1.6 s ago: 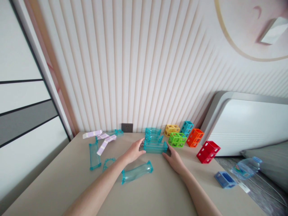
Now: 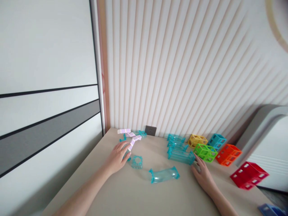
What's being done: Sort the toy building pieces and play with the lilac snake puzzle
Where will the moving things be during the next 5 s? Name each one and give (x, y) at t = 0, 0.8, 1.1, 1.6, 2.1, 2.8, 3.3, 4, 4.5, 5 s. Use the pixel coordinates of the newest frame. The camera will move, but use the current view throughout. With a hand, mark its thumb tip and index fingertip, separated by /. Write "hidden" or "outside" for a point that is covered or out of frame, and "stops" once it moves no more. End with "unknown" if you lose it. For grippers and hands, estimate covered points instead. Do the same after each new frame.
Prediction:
lilac snake puzzle: (131, 137) (130, 139) (131, 138) (127, 136) (122, 131) (123, 132) (125, 135) (128, 136) (132, 137) (132, 137)
wavy teal track piece: (123, 154) (123, 154) (123, 154) (123, 154) (123, 154) (125, 148) (129, 147) (134, 151) stops
straight teal track piece: (130, 136) (130, 136) (130, 136) (130, 136) (130, 136) (134, 135) (137, 136) (150, 138) (177, 160) (184, 151)
left hand: (129, 153)/(133, 146) (126, 150)/(129, 145) (124, 146)/(127, 142) (114, 138)/(117, 137) (109, 136)/(112, 134) (112, 137)/(114, 135) (116, 138)/(118, 137) (122, 142)/(123, 140) (141, 150)/(142, 140) (174, 152)/(174, 144)
right hand: (192, 164)/(192, 153) (197, 164)/(194, 156) (195, 165)/(192, 158) (152, 152)/(147, 151) (131, 142)/(124, 141) (140, 137)/(138, 133) (142, 138)/(141, 137) (159, 137)/(157, 132) (189, 158)/(185, 153) (196, 152)/(195, 147)

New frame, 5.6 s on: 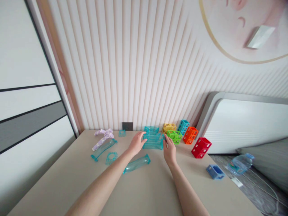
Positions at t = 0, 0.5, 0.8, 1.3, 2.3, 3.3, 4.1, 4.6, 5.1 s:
left hand: (146, 139)/(147, 133) (144, 143)/(145, 133) (144, 143)/(145, 133) (145, 143)/(146, 134) (145, 146)/(145, 134) (145, 146)/(145, 139) (145, 148)/(145, 140) (143, 147)/(144, 138) (119, 157)/(123, 154)
right hand: (164, 140)/(163, 134) (163, 141)/(163, 135) (163, 142)/(162, 137) (163, 142)/(163, 138) (162, 144)/(161, 145) (162, 145)/(161, 145) (163, 148)/(162, 151) (166, 150)/(164, 150) (160, 150)/(156, 151)

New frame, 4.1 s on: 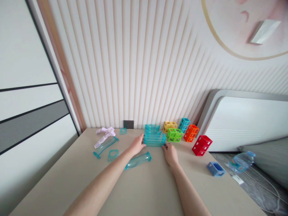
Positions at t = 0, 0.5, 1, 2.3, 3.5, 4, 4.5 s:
wavy teal track piece: (106, 146) (106, 146) (106, 146) (110, 144) (119, 147) (123, 152) (125, 153)
wavy teal track piece: (139, 161) (139, 161) (139, 161) hidden (140, 146) (140, 150) (136, 153)
left hand: (146, 146)/(146, 138) (144, 144)/(145, 136) (121, 154)/(124, 151) (102, 150)/(110, 145) (118, 152)/(120, 152) (121, 159)/(123, 162) (123, 163)/(121, 166)
right hand: (163, 146)/(163, 148) (167, 148)/(164, 148) (161, 148)/(157, 148) unknown

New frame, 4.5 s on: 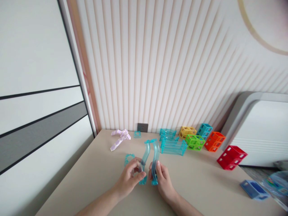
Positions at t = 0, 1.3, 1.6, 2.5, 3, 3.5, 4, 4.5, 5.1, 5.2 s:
wavy teal track piece: (145, 160) (143, 155) (142, 160) (145, 160) (145, 159) (144, 159) (145, 160) (176, 168) (180, 166) (180, 166)
wavy teal track piece: (155, 161) (147, 150) (145, 154) (146, 152) (145, 151) (145, 151) (145, 153) (176, 162) (180, 162) (180, 161)
left hand: (145, 172)/(142, 174) (130, 151)/(129, 151) (130, 151)/(130, 143) (133, 156)/(135, 158) (131, 154)/(132, 153) (130, 154)/(132, 151) (131, 153)/(134, 153) (141, 163)/(143, 165) (132, 160)/(133, 151) (133, 163)/(133, 152)
right hand: (157, 161)/(151, 173) (155, 165)/(154, 150) (155, 168)/(153, 152) (162, 153)/(154, 155) (162, 154)/(155, 151) (162, 157)/(156, 149) (162, 159)/(158, 146) (191, 171)/(186, 161) (193, 169)/(188, 159) (194, 171)/(189, 159)

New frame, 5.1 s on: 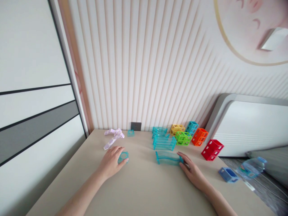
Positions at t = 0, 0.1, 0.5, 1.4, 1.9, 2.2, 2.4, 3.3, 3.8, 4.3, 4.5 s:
teal square tile with round hole: (124, 157) (124, 157) (123, 157) (126, 161) (122, 163) (123, 162) (124, 162) (126, 161) (130, 154) (130, 155) (130, 157)
teal square tile with round hole: (131, 133) (131, 133) (131, 133) (132, 148) (124, 157) (126, 160) (128, 159) (128, 159) (132, 152) (131, 153) (131, 155)
left hand: (126, 157)/(126, 149) (126, 160)/(126, 150) (125, 162)/(127, 153) (130, 169)/(128, 146) (125, 170)/(129, 148) (126, 168)/(130, 152) (125, 168)/(130, 152) (126, 167)/(130, 152) (128, 153)/(129, 145) (130, 156)/(133, 153) (132, 158)/(133, 156)
right hand: (181, 162)/(177, 153) (181, 163)/(178, 153) (158, 167)/(152, 163) (133, 153)/(130, 146) (126, 168)/(120, 160) (132, 166)/(124, 161) (133, 166)/(128, 156) (133, 168)/(129, 154) (136, 161)/(135, 150) (135, 162)/(135, 151) (134, 164)/(132, 151)

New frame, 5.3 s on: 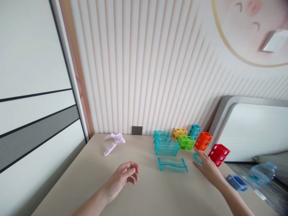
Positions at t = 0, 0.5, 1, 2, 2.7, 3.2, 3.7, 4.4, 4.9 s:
lilac snake puzzle: (115, 141) (115, 141) (115, 138) (142, 119) (133, 131) (130, 130) (132, 146) (137, 146) (138, 146)
left hand: (136, 169)/(139, 170) (116, 149)/(118, 149) (110, 147)/(111, 146) (137, 133)/(139, 129) (135, 141)/(137, 135) (128, 131)/(125, 116) (138, 134)/(138, 128) (135, 138)/(142, 129) (136, 140)/(143, 131)
right hand: (194, 159)/(193, 149) (195, 166)/(190, 153) (192, 161)/(188, 149) (149, 124)/(146, 133) (145, 132)/(141, 127) (143, 135)/(142, 129) (144, 135)/(142, 123) (142, 133)/(140, 137) (144, 135)/(143, 138)

